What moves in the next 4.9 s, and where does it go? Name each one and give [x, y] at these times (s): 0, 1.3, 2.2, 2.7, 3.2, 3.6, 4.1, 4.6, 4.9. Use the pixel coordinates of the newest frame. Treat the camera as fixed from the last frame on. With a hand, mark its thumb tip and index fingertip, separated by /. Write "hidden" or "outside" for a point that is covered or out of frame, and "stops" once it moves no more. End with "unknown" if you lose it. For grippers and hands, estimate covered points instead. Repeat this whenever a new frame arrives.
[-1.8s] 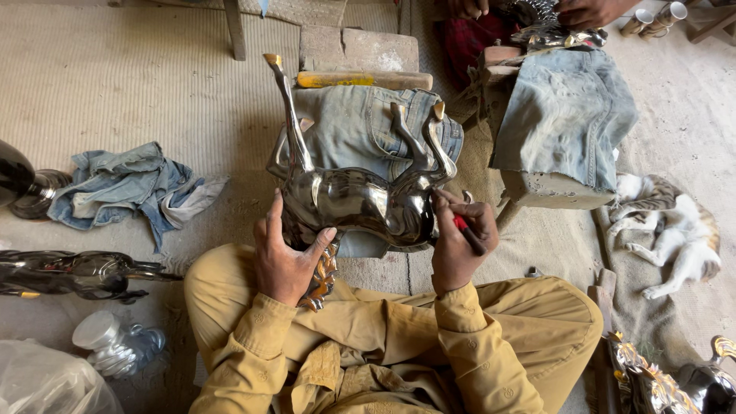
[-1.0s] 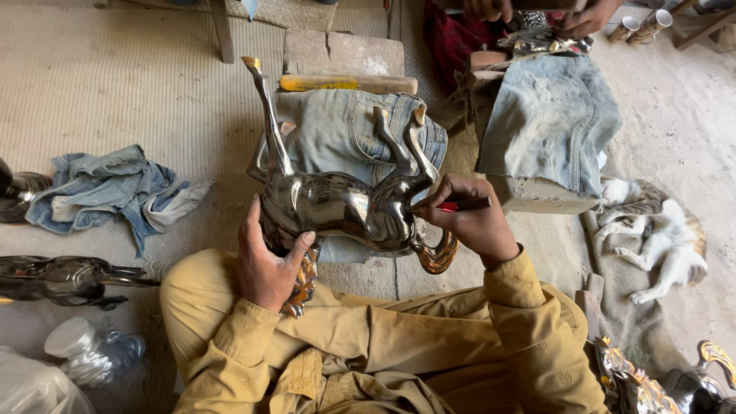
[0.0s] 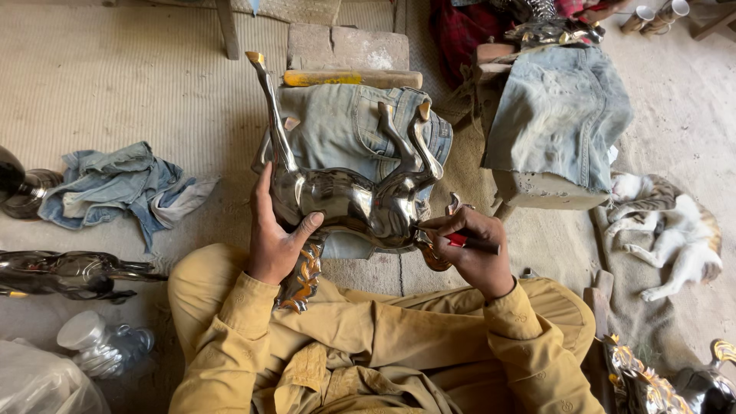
metal hand tool with red grip: [460, 239] [449, 288] [474, 211] [470, 217] [460, 225] [454, 226] [454, 216] [456, 214] [457, 226]
right hand: [435, 236]/[445, 239] [426, 272]/[433, 273] [450, 191]/[462, 198] [448, 194]/[457, 205] [441, 201]/[448, 210] [430, 206]/[438, 216] [425, 211]/[434, 212] [431, 221]/[439, 219] [435, 231]/[441, 230]

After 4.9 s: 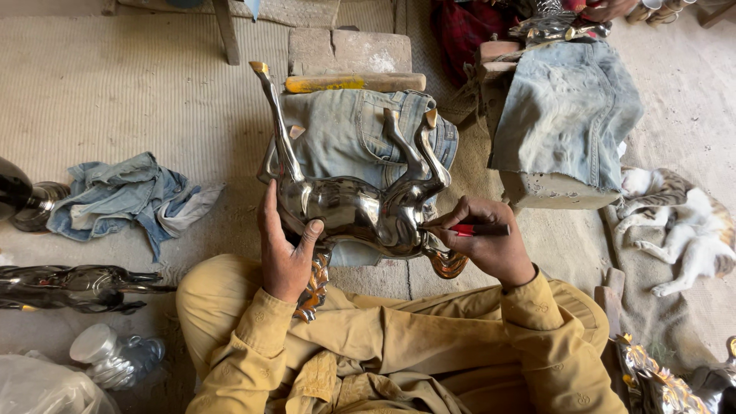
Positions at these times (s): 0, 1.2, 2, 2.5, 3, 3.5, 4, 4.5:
dark metal horse statue with gold mane: [346, 209] [350, 208] [352, 210] [355, 240] [354, 238] stops
metal hand tool with red grip: [465, 230] [460, 285] [502, 218] [544, 241] [558, 253] [516, 294] [515, 297] [512, 301]
left hand: [321, 223]/[273, 184] [323, 223]/[274, 182] [314, 263]/[281, 217] [140, 351]/[240, 245] [264, 317]/[249, 284] [259, 337]/[254, 285] [265, 318]/[253, 281] [270, 316]/[252, 280]
right hand: [442, 235]/[449, 234] [433, 269]/[443, 273] [482, 204]/[496, 212] [513, 220]/[521, 226] [531, 240]/[520, 226] [476, 269]/[490, 280] [473, 270]/[481, 277] [469, 275]/[482, 287]

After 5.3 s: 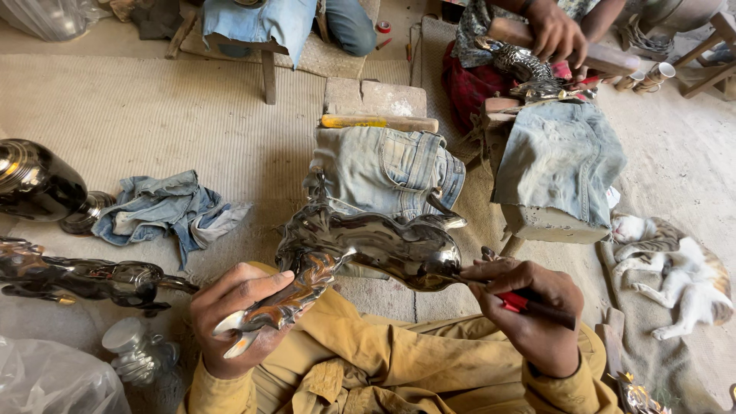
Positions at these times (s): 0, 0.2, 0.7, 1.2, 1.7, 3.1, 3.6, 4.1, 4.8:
dark metal horse statue with gold mane: [375, 243] [373, 242] [372, 242] [372, 242] [372, 241] [419, 193] [426, 189] stops
metal hand tool with red grip: [516, 301] [506, 295] [506, 294] [509, 299] [504, 306] [514, 271] [518, 260] stops
left hand: [294, 308]/[285, 273] [288, 312]/[282, 274] [290, 311]/[282, 274] [289, 311]/[284, 274] [298, 302]/[285, 268] [363, 166]/[328, 158] [370, 153]/[333, 145] stops
right hand: [472, 287]/[488, 293] [471, 278]/[484, 284] [470, 278]/[485, 286] [472, 282]/[488, 292] [467, 293]/[481, 298] [494, 243]/[509, 253] [490, 235]/[509, 247] stops

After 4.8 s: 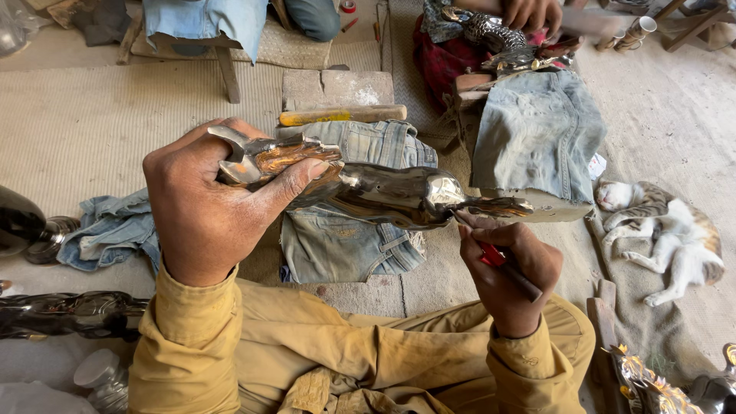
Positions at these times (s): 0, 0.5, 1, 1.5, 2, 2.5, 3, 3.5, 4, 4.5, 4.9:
dark metal horse statue with gold mane: [381, 193] [377, 199] [375, 207] [331, 245] [343, 218] [362, 222] [369, 230] [360, 234] [347, 233] [353, 248] [350, 251]
metal hand tool with red grip: [493, 254] [549, 247] [579, 238] [477, 172] [470, 154] [491, 158] [485, 236] [466, 261] [460, 252] [445, 181] [433, 169]
left hand: [316, 165]/[274, 155] [296, 180]/[246, 142] [321, 219]/[278, 174] [295, 218]/[246, 176] [317, 191]/[288, 164] [339, 202]/[291, 162] [343, 208]/[300, 173] [321, 230]/[289, 195] [313, 236]/[282, 204] [306, 249]/[276, 214] [304, 254]/[277, 218]
right hand: [465, 229]/[483, 240] [543, 205]/[556, 218] [564, 189]/[571, 205] [448, 153]/[458, 156] [448, 145]/[453, 146] [466, 143]/[478, 148] [462, 224]/[471, 230] [439, 259]/[447, 262] [434, 248]/[445, 246] [421, 187]/[426, 182] [408, 179]/[416, 175]

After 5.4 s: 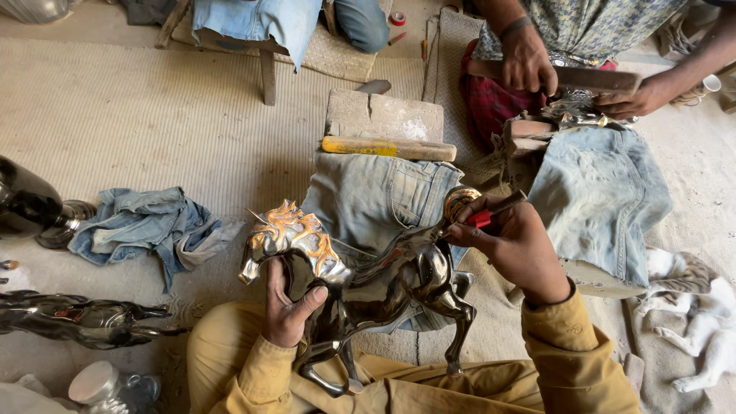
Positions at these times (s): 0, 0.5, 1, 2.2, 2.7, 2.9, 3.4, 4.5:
metal hand tool with red grip: [481, 217] [490, 233] [495, 256] [489, 280] [500, 309] [501, 323] [496, 340] [478, 351]
left hand: [321, 289]/[299, 242] [320, 285]/[299, 237] [319, 280]/[298, 231] [321, 274]/[308, 232] [318, 273]/[307, 233] [318, 269]/[307, 231] [318, 271]/[306, 233] [322, 262]/[312, 235]
right hand: [457, 230]/[462, 222] [460, 243]/[467, 237] [466, 260]/[473, 254] [468, 291]/[472, 288] [476, 309]/[480, 306] [476, 314]/[483, 313] [473, 328]/[480, 328] [458, 342]/[466, 342]

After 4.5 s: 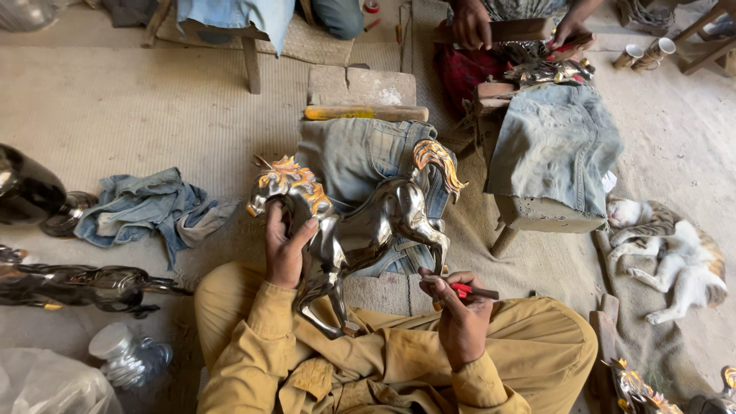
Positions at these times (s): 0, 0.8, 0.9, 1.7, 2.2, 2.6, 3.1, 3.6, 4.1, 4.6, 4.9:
dark metal horse statue with gold mane: [361, 236] [336, 244] [343, 246] [349, 237] [367, 195] [371, 201] [359, 236] [359, 248] [355, 252] stops
metal hand tool with red grip: [462, 290] [388, 335] [392, 330] [418, 292] [432, 253] [433, 265] [420, 287] [477, 293] [466, 241] [466, 227] [464, 227]
left hand: [314, 220]/[303, 197] [308, 217]/[294, 175] [314, 220]/[299, 185] [268, 243]/[264, 264] [294, 192]/[282, 218] [300, 198]/[285, 221] [310, 261]/[280, 252] [316, 277]/[291, 250] stops
right hand: [444, 284]/[451, 284] [361, 335]/[371, 333] [367, 333]/[375, 332] [392, 291]/[403, 292] [409, 252]/[418, 252] [411, 261]/[421, 259] [398, 287]/[409, 284] [446, 287]/[453, 287] [439, 236]/[445, 231] [436, 228]/[447, 225] [436, 229]/[447, 227]

